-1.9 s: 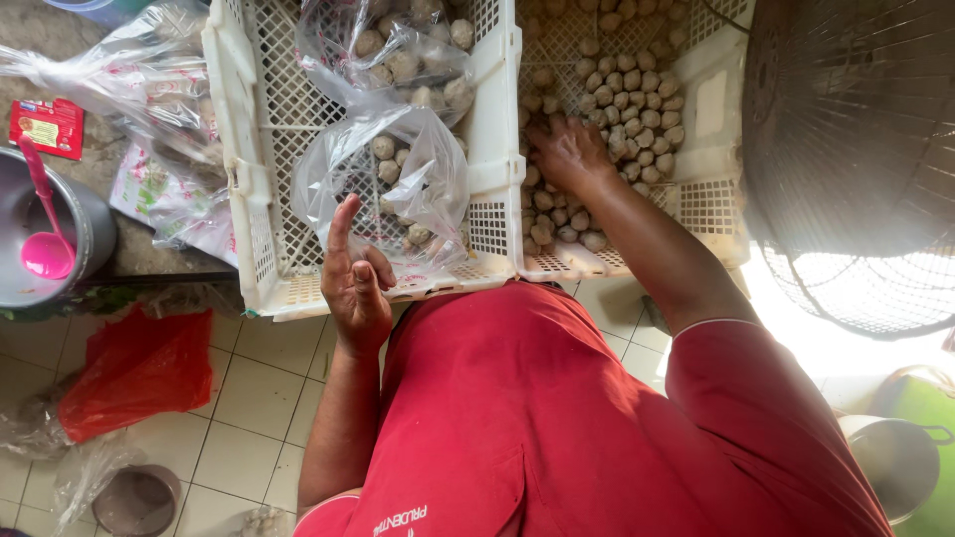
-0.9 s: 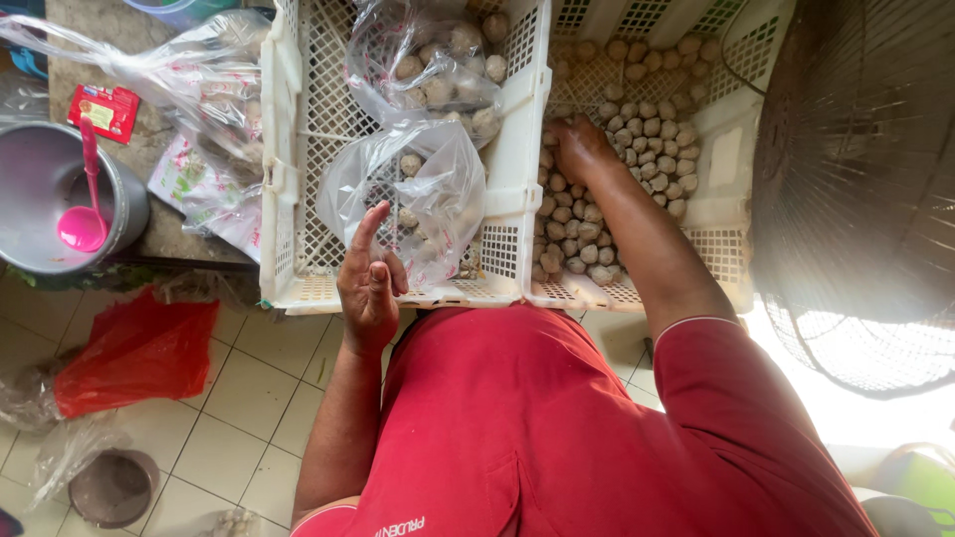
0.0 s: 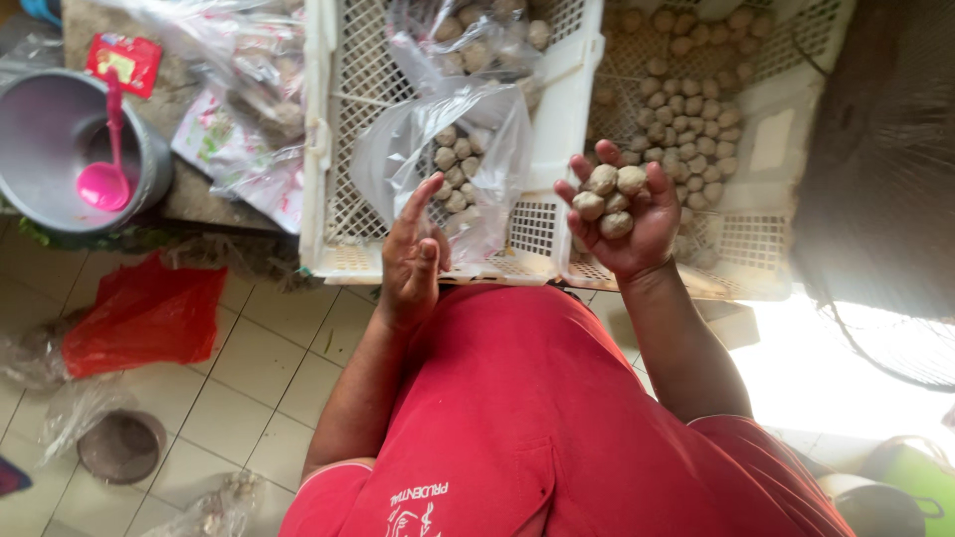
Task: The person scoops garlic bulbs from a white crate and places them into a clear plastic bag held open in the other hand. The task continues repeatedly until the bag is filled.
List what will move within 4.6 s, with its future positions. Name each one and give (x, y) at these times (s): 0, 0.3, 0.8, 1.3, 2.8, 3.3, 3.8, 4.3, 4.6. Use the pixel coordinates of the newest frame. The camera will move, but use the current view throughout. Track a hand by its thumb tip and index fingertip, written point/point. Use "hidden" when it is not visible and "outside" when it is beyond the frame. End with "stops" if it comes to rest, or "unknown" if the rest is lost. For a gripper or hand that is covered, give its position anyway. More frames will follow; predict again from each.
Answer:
handful of garlic bulbs: (609, 198) (475, 198) hidden hidden hidden hidden hidden hidden hidden
handful of garlic bulbs: hidden hidden hidden hidden (664, 186) (504, 202) hidden hidden hidden
left hand: (428, 242)/(425, 180) (417, 253)/(421, 181) (418, 258)/(419, 185) (420, 247)/(411, 181) (419, 251)/(422, 184) (413, 255)/(421, 181) (404, 261)/(409, 187) (408, 249)/(409, 180) (414, 241)/(410, 172)
right hand: (656, 164)/(603, 147) (487, 155)/(443, 162) (616, 104)/(621, 85) (566, 157)/(570, 115) (698, 173)/(669, 133) (519, 175)/(485, 172) (517, 193)/(506, 174) (630, 105)/(658, 52) (624, 81)/(654, 34)

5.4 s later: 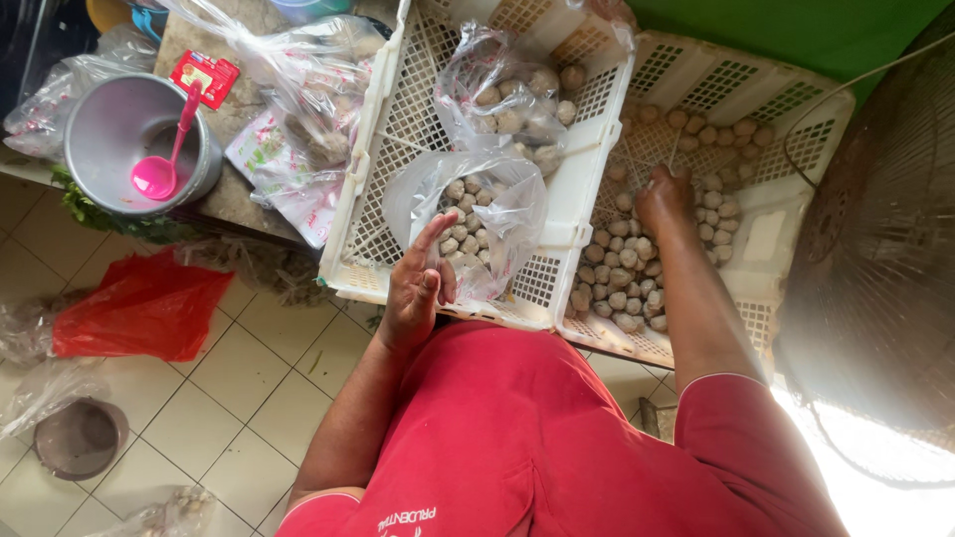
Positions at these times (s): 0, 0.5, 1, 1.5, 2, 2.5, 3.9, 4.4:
handful of garlic bulbs: (661, 194) (697, 222) (697, 276) (677, 194) (683, 188) (525, 259) hidden hidden
left hand: (431, 274)/(440, 214) (424, 281)/(441, 223) (425, 282)/(442, 226) (428, 279)/(442, 221) (428, 276)/(436, 222) (428, 277)/(442, 218) (433, 277)/(446, 223) (515, 256)/(505, 196)
right hand: (640, 182)/(651, 168) (745, 198)/(701, 184) (727, 249)/(713, 245) (651, 178)/(675, 158) (722, 151)/(686, 149) (546, 217)/(505, 225) (655, 197)/(691, 184) (636, 192)/(652, 175)

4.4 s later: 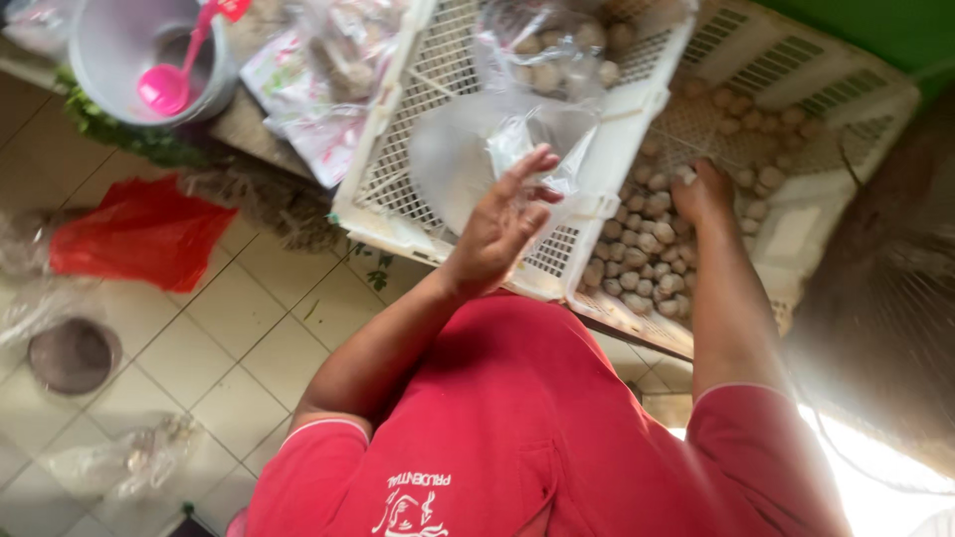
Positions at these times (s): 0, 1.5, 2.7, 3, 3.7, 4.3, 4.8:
handful of garlic bulbs: (692, 179) (694, 180) (518, 222) (510, 213) hidden hidden hidden
left hand: (542, 213)/(540, 148) (470, 218)/(483, 173) (428, 236)/(458, 169) (437, 235)/(471, 170) (448, 229)/(467, 171) (451, 232)/(463, 175) (453, 229)/(470, 170)
right hand: (667, 169)/(686, 154) (673, 173)/(693, 147) (558, 196)/(501, 171) (542, 180)/(502, 165) (694, 164)/(735, 140) (653, 204)/(636, 147) (627, 173)/(634, 141)

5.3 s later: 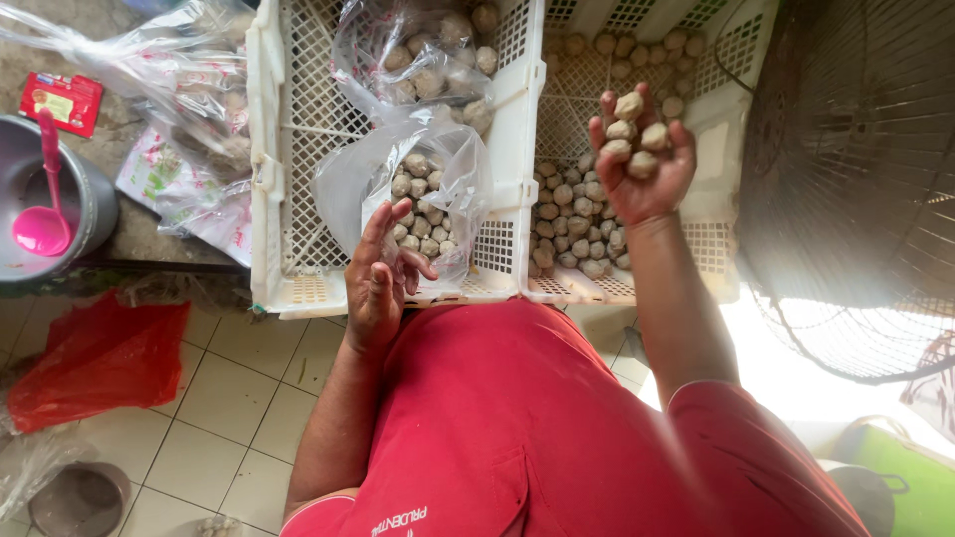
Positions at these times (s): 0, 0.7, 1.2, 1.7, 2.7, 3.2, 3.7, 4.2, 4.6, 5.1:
open clear plastic bag: (404, 194) (393, 206) (412, 207) (428, 198) (426, 205) (422, 205) (422, 205) (418, 209) (380, 214) (383, 213)
right hand: (675, 124)/(642, 93) (400, 172)/(386, 171) (618, 88)/(662, 48) (629, 34)/(677, 25) (620, 85)/(637, 86) (629, 100)/(640, 96) (611, 130)/(616, 113) (590, 143)/(613, 117) (600, 150)/(610, 133) (661, 138)/(634, 115)

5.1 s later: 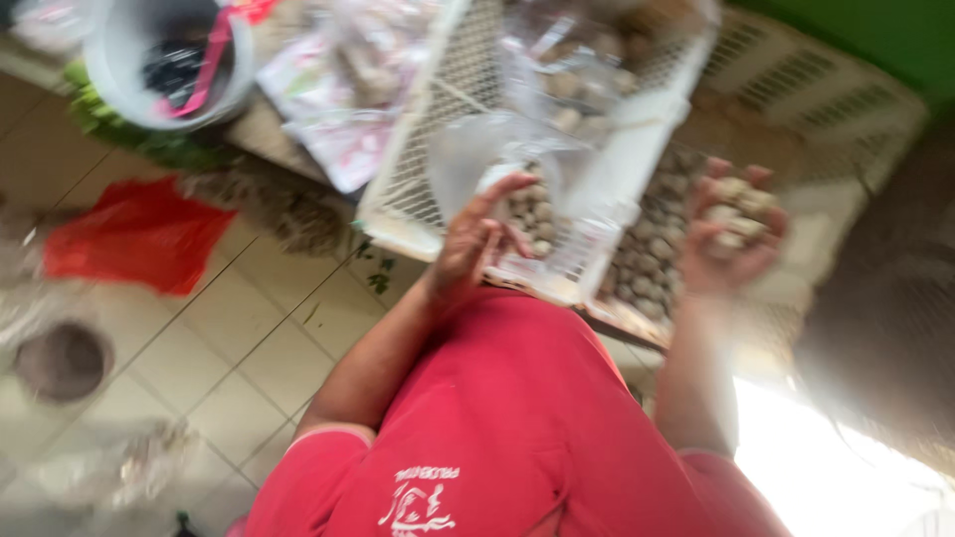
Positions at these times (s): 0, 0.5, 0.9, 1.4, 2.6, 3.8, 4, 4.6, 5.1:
open clear plastic bag: (510, 186) (512, 190) (517, 191) (537, 200) (537, 200) (535, 193) (535, 197) stops
handful of garlic bulbs: (737, 213) (605, 248) (515, 213) hidden hidden hidden hidden hidden hidden
left hand: (486, 224)/(517, 174) (482, 233)/(504, 175) (465, 236)/(499, 181) (464, 231)/(496, 175) (469, 227)/(495, 175) (467, 234)/(502, 183) (468, 234)/(502, 182) (468, 226)/(498, 176) (466, 228)/(501, 185)
right hand: (780, 212)/(764, 183) (641, 224)/(603, 203) (525, 181)/(511, 166) (682, 203)/(706, 161) (775, 171)/(746, 153) (519, 229)/(513, 205) (643, 226)/(641, 214) (693, 177)/(700, 167) (730, 194)/(745, 181)

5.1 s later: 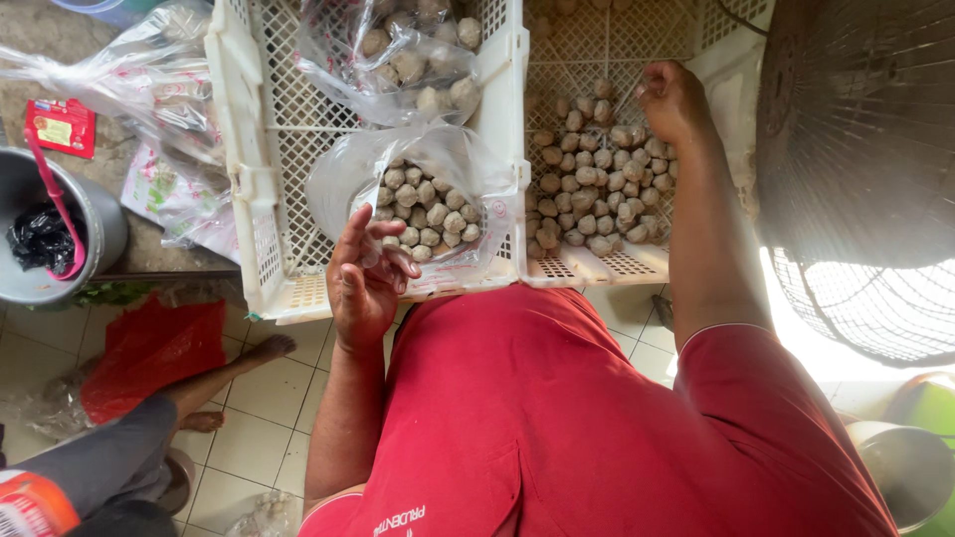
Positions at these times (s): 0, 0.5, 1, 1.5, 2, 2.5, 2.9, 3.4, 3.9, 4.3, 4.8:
open clear plastic bag: (409, 201) (411, 202) (402, 207) (397, 206) (398, 201) (400, 204) (401, 201) (401, 206) (397, 207) (376, 203) (386, 207)
handful of garlic bulbs: hidden hidden (568, 139) (611, 128) (588, 129) (584, 110) (607, 128) (616, 120) (599, 135) (451, 216) hidden
left hand: (339, 271)/(366, 205) (345, 268)/(376, 214) (350, 263)/(383, 211) (349, 266)/(383, 214) (348, 266)/(384, 214) (349, 268)/(382, 217) (348, 264)/(382, 215) (349, 266)/(383, 217) (344, 266)/(369, 202) (340, 269)/(364, 194) (335, 274)/(363, 201)
right hand: (633, 84)/(644, 63) (557, 136)/(564, 94) (542, 160)/(546, 120) (599, 95)/(591, 97) (564, 142)/(564, 128) (573, 81)/(562, 80) (679, 94)/(608, 77) (646, 86)/(610, 88) (635, 98)/(596, 96) (469, 157)/(420, 191) (472, 175)/(454, 162)

